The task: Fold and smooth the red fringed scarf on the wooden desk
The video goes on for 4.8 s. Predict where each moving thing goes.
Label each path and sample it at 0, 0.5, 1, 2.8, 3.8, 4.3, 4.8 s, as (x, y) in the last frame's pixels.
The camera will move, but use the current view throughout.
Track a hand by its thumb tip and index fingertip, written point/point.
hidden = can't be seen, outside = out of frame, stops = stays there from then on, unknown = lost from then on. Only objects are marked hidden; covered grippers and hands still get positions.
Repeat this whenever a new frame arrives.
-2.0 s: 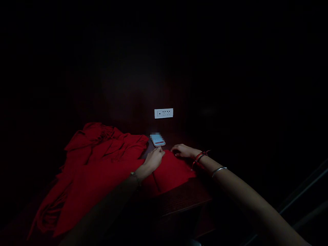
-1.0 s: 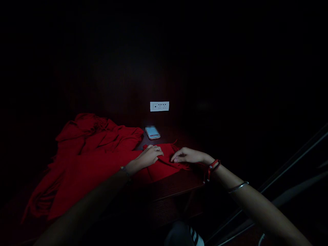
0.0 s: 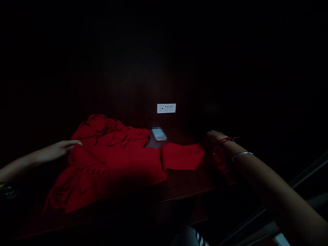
red fringed scarf: (131, 164) (130, 168) (133, 169) (123, 170) (125, 167) (117, 162) (116, 166)
right hand: (202, 139)/(205, 141) (196, 142)/(195, 141) (164, 158)/(164, 153) (174, 154)/(172, 152) unknown

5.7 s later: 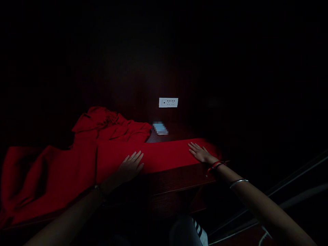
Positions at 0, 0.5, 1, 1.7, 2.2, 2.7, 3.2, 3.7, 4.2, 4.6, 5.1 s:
left hand: (141, 165)/(142, 156) (158, 154)/(156, 147) (149, 157)/(150, 149) (166, 154)/(164, 146) (162, 156)/(160, 148) (160, 156)/(159, 148) (159, 155)/(158, 148) (159, 156)/(158, 148) (158, 155)/(158, 148) (158, 156)/(158, 149) (157, 160)/(157, 152)
right hand: (189, 151)/(188, 145) (167, 155)/(166, 148) (194, 142)/(194, 138) (201, 147)/(201, 145) (191, 151)/(193, 150) (185, 145)/(187, 144) (186, 143)/(188, 142) (181, 144)/(182, 143) (181, 144)/(182, 143) (190, 143)/(190, 142) (177, 148)/(175, 143)

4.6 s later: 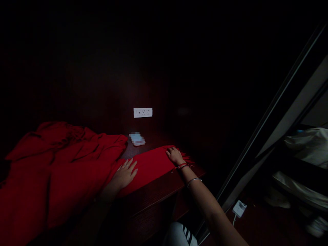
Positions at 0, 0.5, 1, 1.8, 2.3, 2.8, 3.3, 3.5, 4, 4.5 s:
red fringed scarf: (79, 183) (80, 184) (80, 184) (90, 189) (82, 184) (77, 180) (80, 179) (80, 179) (77, 183) (78, 182)
left hand: (136, 170)/(136, 162) (135, 175)/(135, 166) (139, 174)/(141, 165) (103, 175)/(111, 164) (81, 168)/(82, 165) (76, 162)/(76, 162) (69, 169)/(72, 170) (65, 173)/(73, 173) (134, 172)/(141, 160) (127, 173)/(144, 166)
right hand: (167, 151)/(168, 149) (155, 158)/(154, 152) (154, 160)/(152, 153) (162, 156)/(159, 153) (162, 149)/(162, 149) (170, 148)/(168, 149) (172, 160)/(167, 158) (172, 161)/(167, 160) (173, 160)/(168, 157) (175, 168)/(170, 166)

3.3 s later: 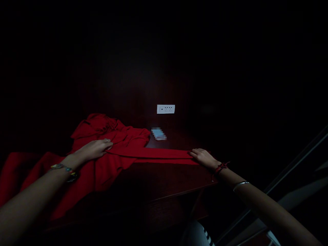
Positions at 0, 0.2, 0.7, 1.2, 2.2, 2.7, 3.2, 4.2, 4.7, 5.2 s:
left hand: (107, 149)/(108, 151) (104, 152)/(110, 154) (156, 162)/(163, 152) (150, 162)/(165, 158) (167, 159)/(167, 151) (161, 157)/(157, 150) (159, 157)/(155, 150) (162, 158)/(161, 151) unknown
right hand: (193, 157)/(188, 155) (194, 158)/(187, 156) (196, 156)/(189, 153) (197, 165)/(191, 162) (168, 161)/(170, 152) (179, 159)/(179, 149) (161, 154)/(160, 148) (201, 149)/(198, 149) (201, 147)/(199, 148) (205, 155)/(204, 157)

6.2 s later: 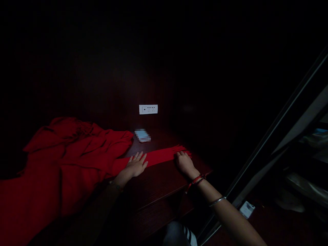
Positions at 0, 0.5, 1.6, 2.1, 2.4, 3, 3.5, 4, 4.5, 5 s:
right hand: (179, 158)/(177, 156) (162, 157)/(160, 151) (166, 152)/(165, 146) (165, 155)/(159, 151) (166, 157)/(162, 154) (169, 155)/(167, 154) (171, 156)/(168, 154) (172, 155)/(168, 155) (151, 158)/(150, 152) (163, 151)/(163, 145)

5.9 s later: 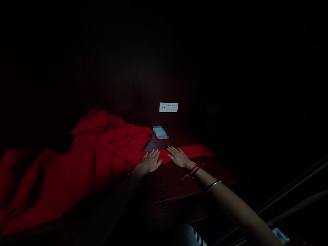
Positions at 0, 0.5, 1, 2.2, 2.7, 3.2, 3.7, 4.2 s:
red fringed scarf: (115, 160) (115, 160) (117, 162) (123, 167) (122, 169) (117, 167) (118, 161) (120, 166)
left hand: (161, 161)/(158, 153) (140, 164)/(142, 158) (137, 161)/(142, 157) (114, 171)/(131, 166) (116, 160)/(120, 156) (95, 162)/(93, 146) (67, 150)/(75, 145) (111, 170)/(118, 168)
right hand: (167, 156)/(167, 149) (173, 153)/(171, 147) (160, 161)/(155, 158) (171, 164)/(163, 163) (172, 165)/(165, 163) (168, 165)/(161, 160) (159, 166)/(155, 166) (160, 166)/(157, 166)

